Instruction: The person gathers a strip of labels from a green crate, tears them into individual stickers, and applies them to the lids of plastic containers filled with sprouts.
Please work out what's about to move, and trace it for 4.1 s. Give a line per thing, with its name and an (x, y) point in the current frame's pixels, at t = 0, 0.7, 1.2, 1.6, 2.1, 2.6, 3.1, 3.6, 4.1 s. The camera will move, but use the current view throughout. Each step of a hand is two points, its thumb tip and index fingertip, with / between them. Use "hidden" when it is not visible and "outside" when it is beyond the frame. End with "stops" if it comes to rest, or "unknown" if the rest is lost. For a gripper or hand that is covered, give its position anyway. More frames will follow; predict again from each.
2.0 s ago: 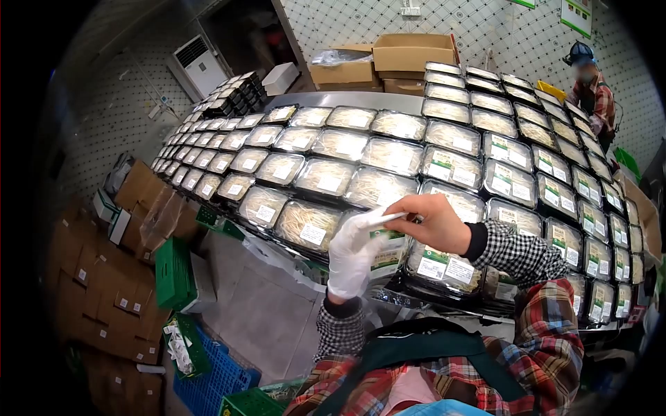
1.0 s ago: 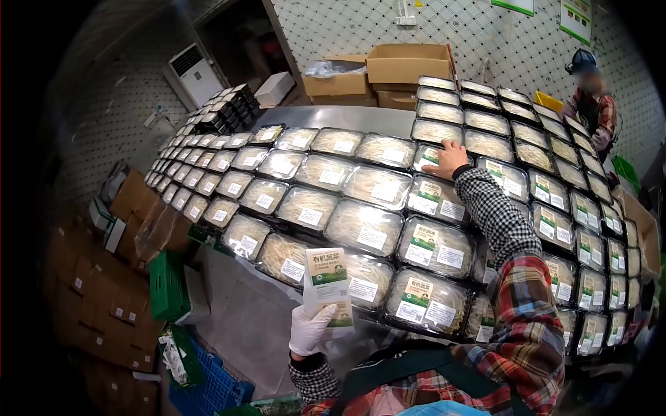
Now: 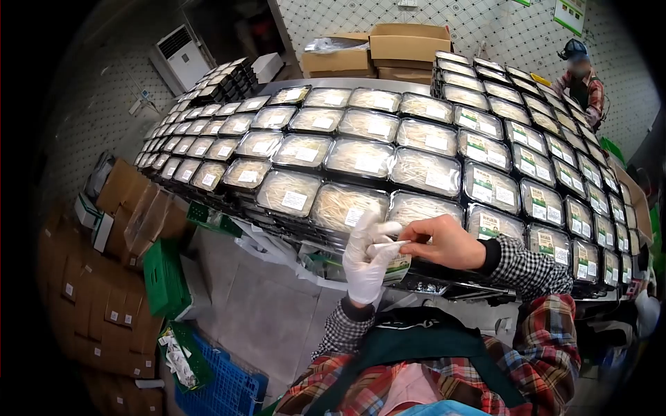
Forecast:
strip of green and white labels: (391, 260) (374, 253) (336, 244) (358, 244) (386, 224) (343, 222) (388, 198) (343, 210) (355, 201)
green and white sticker: hidden hidden (420, 196) (406, 216) stops
green and white sticker: hidden hidden hidden (365, 229) (402, 209) (411, 169) stops
green and white sticker: hidden hidden hidden hidden hidden (349, 204) (391, 183) (415, 131) (415, 134)
left hand: (394, 243)/(382, 219) (382, 247)/(379, 241) (340, 248)/(344, 243) (354, 256)/(359, 251) (388, 243)/(388, 234) (342, 244)/(343, 237) (390, 199)/(388, 196) (349, 218)/(352, 216) (351, 195)/(358, 192)
right hand: (406, 252)/(402, 239) (392, 248)/(389, 240) (428, 189)/(431, 189) (398, 237)/(399, 204) (407, 184)/(404, 174) (408, 182)/(414, 158) (403, 155)/(400, 146) (415, 136)/(423, 117) (370, 203)/(365, 190)

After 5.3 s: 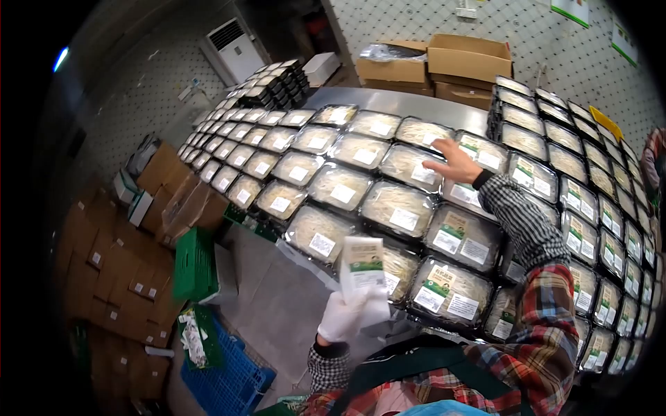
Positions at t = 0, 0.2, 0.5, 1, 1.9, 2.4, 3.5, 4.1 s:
strip of green and white labels: (364, 279) (364, 278) (318, 284) (276, 252) (265, 270) (301, 281) (302, 243) (294, 229)
green and white sticker: (365, 264) (371, 264) (333, 268) (357, 257) stops
green and white sticker: hidden hidden hidden hidden (277, 269) (363, 182) (379, 202) (379, 202)
green and white sticker: hidden hidden hidden hidden hidden (318, 260) (373, 132) (401, 164)
green and white sticker: hidden hidden hidden hidden hidden hidden (288, 232) (289, 215)
left hand: (366, 290)/(373, 287) (363, 286)/(360, 267) (324, 268)/(321, 261) (273, 257)/(279, 251) (271, 273)/(268, 256) (305, 275)/(313, 267) (294, 261)/(300, 253) (293, 246)/(297, 233)
right hand: (429, 168)/(437, 150) (368, 266)/(365, 250) (324, 275)/(320, 267) (352, 255)/(362, 245) (273, 277)/(270, 260) (364, 179)/(371, 178) (369, 136)/(378, 130) (309, 202)/(313, 194)

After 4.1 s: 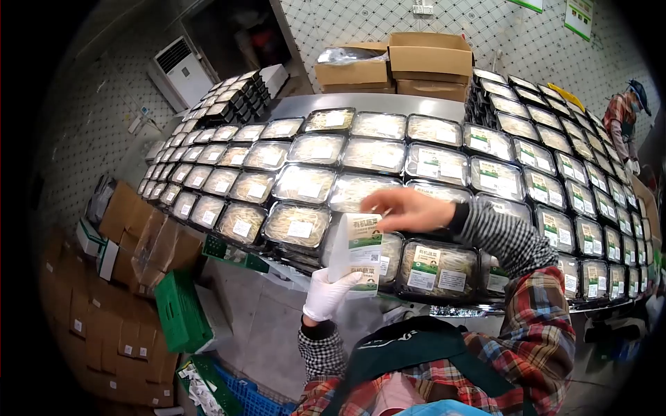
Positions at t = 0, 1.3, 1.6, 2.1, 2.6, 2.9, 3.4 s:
strip of green and white labels: (358, 255) (293, 316) (263, 327) (217, 315) (256, 301) (247, 289) (247, 296)
green and white sticker: (364, 239) hidden hidden hidden (270, 185) stops
green and white sticker: hidden hidden hidden (205, 311) (250, 295) (340, 247) (270, 271)
left hand: (358, 276)/(354, 258) (277, 318)/(281, 311) (247, 331)/(223, 325) (218, 309)/(214, 295) (271, 306)/(272, 298) (247, 296)/(251, 284) (250, 294)/(250, 287)
right hand: (381, 218)/(372, 208) (347, 250)/(329, 239) (282, 304)/(290, 302) (222, 309)/(219, 299) (257, 286)/(253, 285) (345, 239)/(357, 235) (248, 299)/(243, 287)

